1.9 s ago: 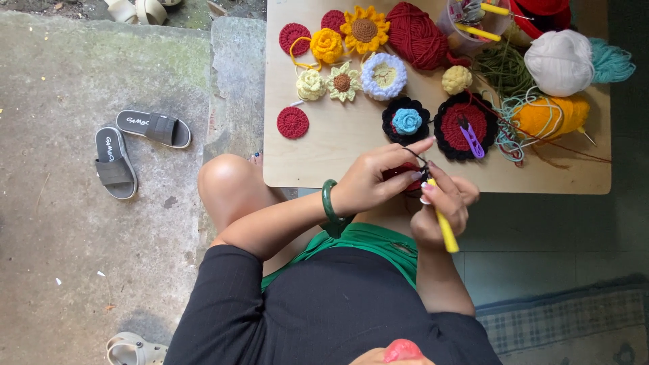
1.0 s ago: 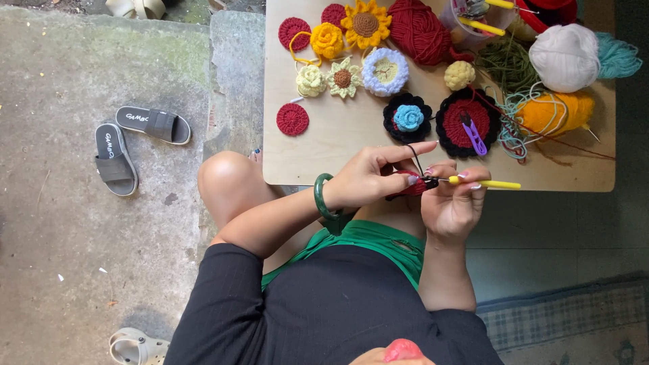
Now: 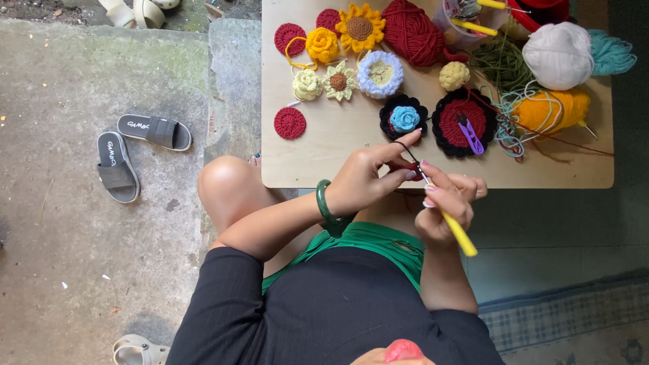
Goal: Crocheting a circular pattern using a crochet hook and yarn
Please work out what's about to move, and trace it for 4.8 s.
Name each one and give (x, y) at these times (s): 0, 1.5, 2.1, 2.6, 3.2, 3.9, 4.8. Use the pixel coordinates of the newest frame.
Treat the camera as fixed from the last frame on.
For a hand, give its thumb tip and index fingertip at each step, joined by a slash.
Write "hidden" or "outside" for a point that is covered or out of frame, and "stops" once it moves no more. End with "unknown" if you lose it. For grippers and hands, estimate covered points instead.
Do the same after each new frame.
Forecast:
yellow-handled crochet hook: (446, 213) (446, 212) (474, 208) (483, 210) (470, 207) (469, 207) (487, 204)
red crochet circle with black yarn edging: (408, 172) (410, 181) (409, 187) (403, 189) (413, 196) (411, 190) (395, 194)
left hand: (414, 173)/(423, 139) (423, 183)/(428, 168) (416, 183)/(429, 145) (415, 187)/(431, 151) (420, 192)/(435, 155) (420, 184)/(431, 140) (412, 198)/(437, 160)
right hand: (426, 204)/(428, 194) (433, 204)/(430, 197) (465, 207)/(462, 201) (476, 209)/(470, 205) (463, 206)/(458, 201) (460, 209)/(458, 200) (487, 205)/(472, 203)

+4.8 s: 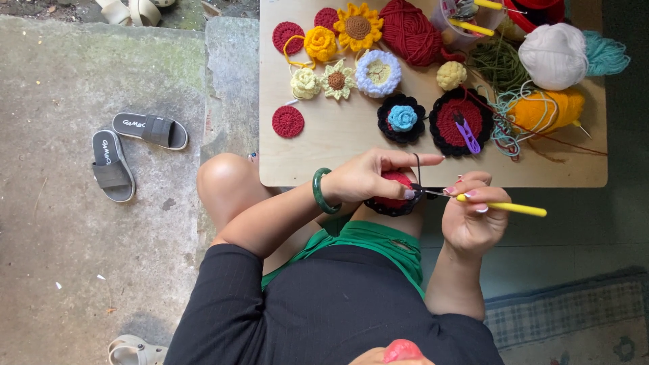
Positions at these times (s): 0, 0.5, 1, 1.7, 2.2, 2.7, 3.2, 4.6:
yellow-handled crochet hook: (485, 203) (477, 195) (460, 205) (430, 204) (470, 213) (436, 213) (475, 199) (481, 198)
red crochet circle with black yarn edging: (393, 193) (403, 183) (400, 188) (403, 185) (386, 188) (402, 193) (382, 196) (406, 179)
left hand: (411, 197)/(435, 159) (415, 188)/(433, 148) (421, 186)/(433, 147) (417, 187)/(428, 181) (406, 189)/(429, 150) (420, 200)/(437, 148) (398, 193)/(434, 167) (409, 173)/(423, 153)
right hand: (484, 204)/(470, 201) (477, 197)/(466, 192) (449, 204)/(445, 202) (420, 199)/(416, 197) (457, 205)/(456, 207) (423, 203)/(421, 209) (475, 202)/(469, 199) (468, 192)/(454, 187)

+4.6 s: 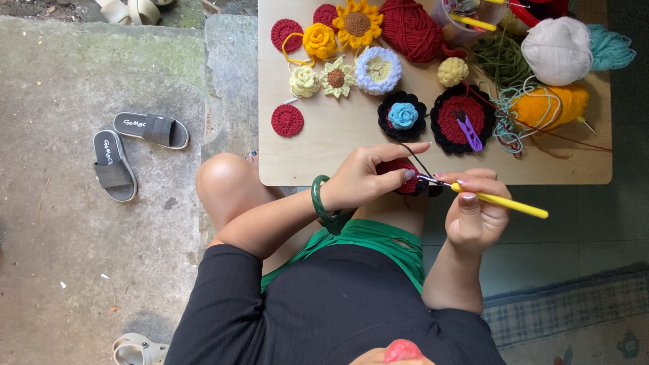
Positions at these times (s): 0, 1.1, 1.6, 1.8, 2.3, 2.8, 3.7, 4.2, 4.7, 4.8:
yellow-handled crochet hook: (483, 197) (479, 211) (480, 188) (472, 201) (463, 213) (457, 214) (476, 182) (474, 186) (436, 208) (450, 203)
red crochet circle with black yarn edging: (407, 177) (408, 180) (405, 177) (400, 183) (397, 185) (398, 188) (418, 189) (411, 190) (406, 191) (406, 192)
left hand: (410, 172)/(424, 151) (409, 178)/(428, 138) (418, 180)/(434, 146) (415, 188)/(432, 156) (419, 193)/(432, 127) (420, 198)/(430, 119) (407, 171)/(417, 163) (412, 167)/(428, 147) (423, 189)/(433, 152) (424, 190)/(436, 152)
right hand: (470, 190)/(456, 185) (459, 210)/(450, 199) (477, 189)/(466, 183) (461, 201)/(455, 195) (445, 212)/(441, 203) (442, 209)/(437, 202) (477, 185)/(467, 181) (468, 187)/(455, 181) (423, 197)/(421, 194) (441, 204)/(438, 196)

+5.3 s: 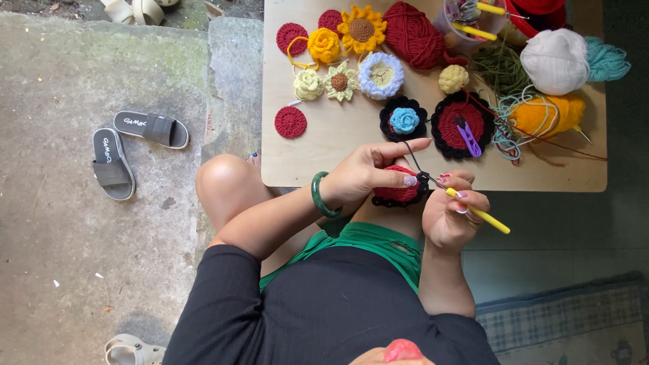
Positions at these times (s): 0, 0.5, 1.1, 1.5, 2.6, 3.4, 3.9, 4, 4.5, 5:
yellow-handled crochet hook: (467, 205) (473, 207) (457, 202) (453, 213) (478, 179) (454, 214) (473, 219) (483, 204) (467, 214) (465, 213)
red crochet circle with black yarn edging: (401, 186) (395, 185) (401, 183) (404, 180) (406, 184) (408, 172) (406, 181) (408, 181) (408, 190) (409, 182)
left hand: (413, 186)/(425, 144) (408, 186)/(425, 147) (413, 188)/(428, 148) (416, 185)/(429, 171) (415, 188)/(432, 159) (417, 177)/(424, 140) (415, 184)/(432, 152) (414, 180)/(432, 153) (425, 197)/(439, 166) (424, 181)/(432, 154)
right hand: (461, 206)/(460, 200) (463, 206)/(463, 202) (451, 200)/(447, 194) (442, 204)/(435, 197) (480, 181)/(470, 176) (432, 205)/(437, 195) (456, 220)/(451, 208) (480, 208)/(464, 197) (459, 216)/(451, 205) (456, 208)/(450, 200)

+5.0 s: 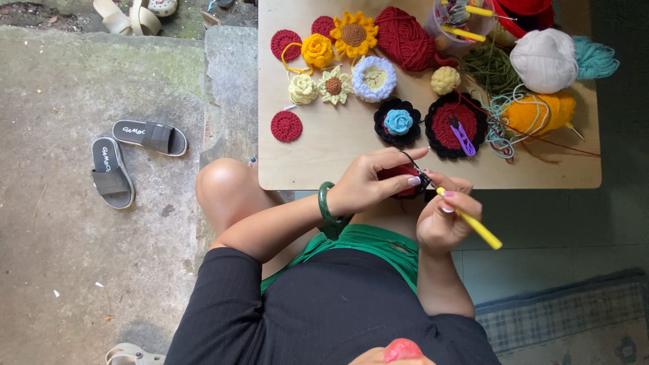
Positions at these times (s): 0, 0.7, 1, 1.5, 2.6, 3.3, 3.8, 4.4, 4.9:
yellow-handled crochet hook: (459, 211) (467, 208) (472, 209) (478, 207) (456, 217) (474, 214) (468, 186) (459, 184) (461, 183)
red crochet circle with black yarn edging: (404, 182) (400, 181) (398, 183) (400, 187) (400, 191) (397, 190) (403, 188) (416, 178) (417, 184)
left hand: (418, 180)/(425, 154) (413, 184)/(421, 146) (411, 185)/(420, 151) (411, 190)/(422, 154) (417, 192)/(424, 153) (412, 194)/(427, 162) (415, 195)/(430, 164) (412, 179)/(421, 136) (417, 184)/(422, 132)
right hand: (450, 207)/(444, 199) (457, 207)/(454, 202) (463, 206)/(460, 204) (474, 207)/(468, 204) (447, 219)/(446, 210) (469, 213)/(463, 210) (472, 189)/(464, 182) (455, 179)/(451, 172) (461, 182)/(453, 174)

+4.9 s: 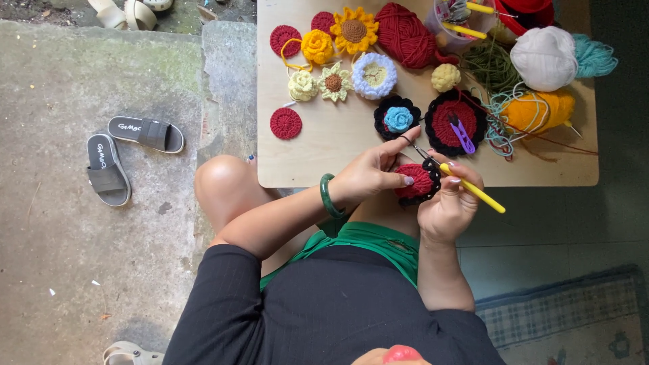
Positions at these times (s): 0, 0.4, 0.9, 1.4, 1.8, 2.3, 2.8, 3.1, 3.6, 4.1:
yellow-handled crochet hook: (460, 180) (456, 184) (450, 198) (466, 180) (466, 186) (471, 191) (464, 210) (461, 213) (447, 219) (456, 216)
red crochet circle with black yarn edging: (417, 181) (413, 184) (414, 179) (418, 177) (416, 176) (411, 180) (407, 178) (404, 179) (404, 176) (409, 196)
left hand: (416, 182)/(422, 129) (417, 182)/(418, 129) (420, 184)/(430, 138) (418, 179)/(422, 129) (418, 177)/(428, 151) (413, 180)/(423, 142) (408, 175)/(419, 137) (406, 174)/(416, 138) (408, 170)/(417, 135) (413, 192)/(425, 146)
right hand: (460, 179)/(452, 171) (451, 180)/(445, 173) (438, 185)/(431, 179) (467, 184)/(463, 175) (467, 188)/(459, 181) (471, 193)/(459, 186) (451, 207)/(444, 197) (448, 212)/(442, 203) (433, 212)/(432, 202) (439, 214)/(438, 205)

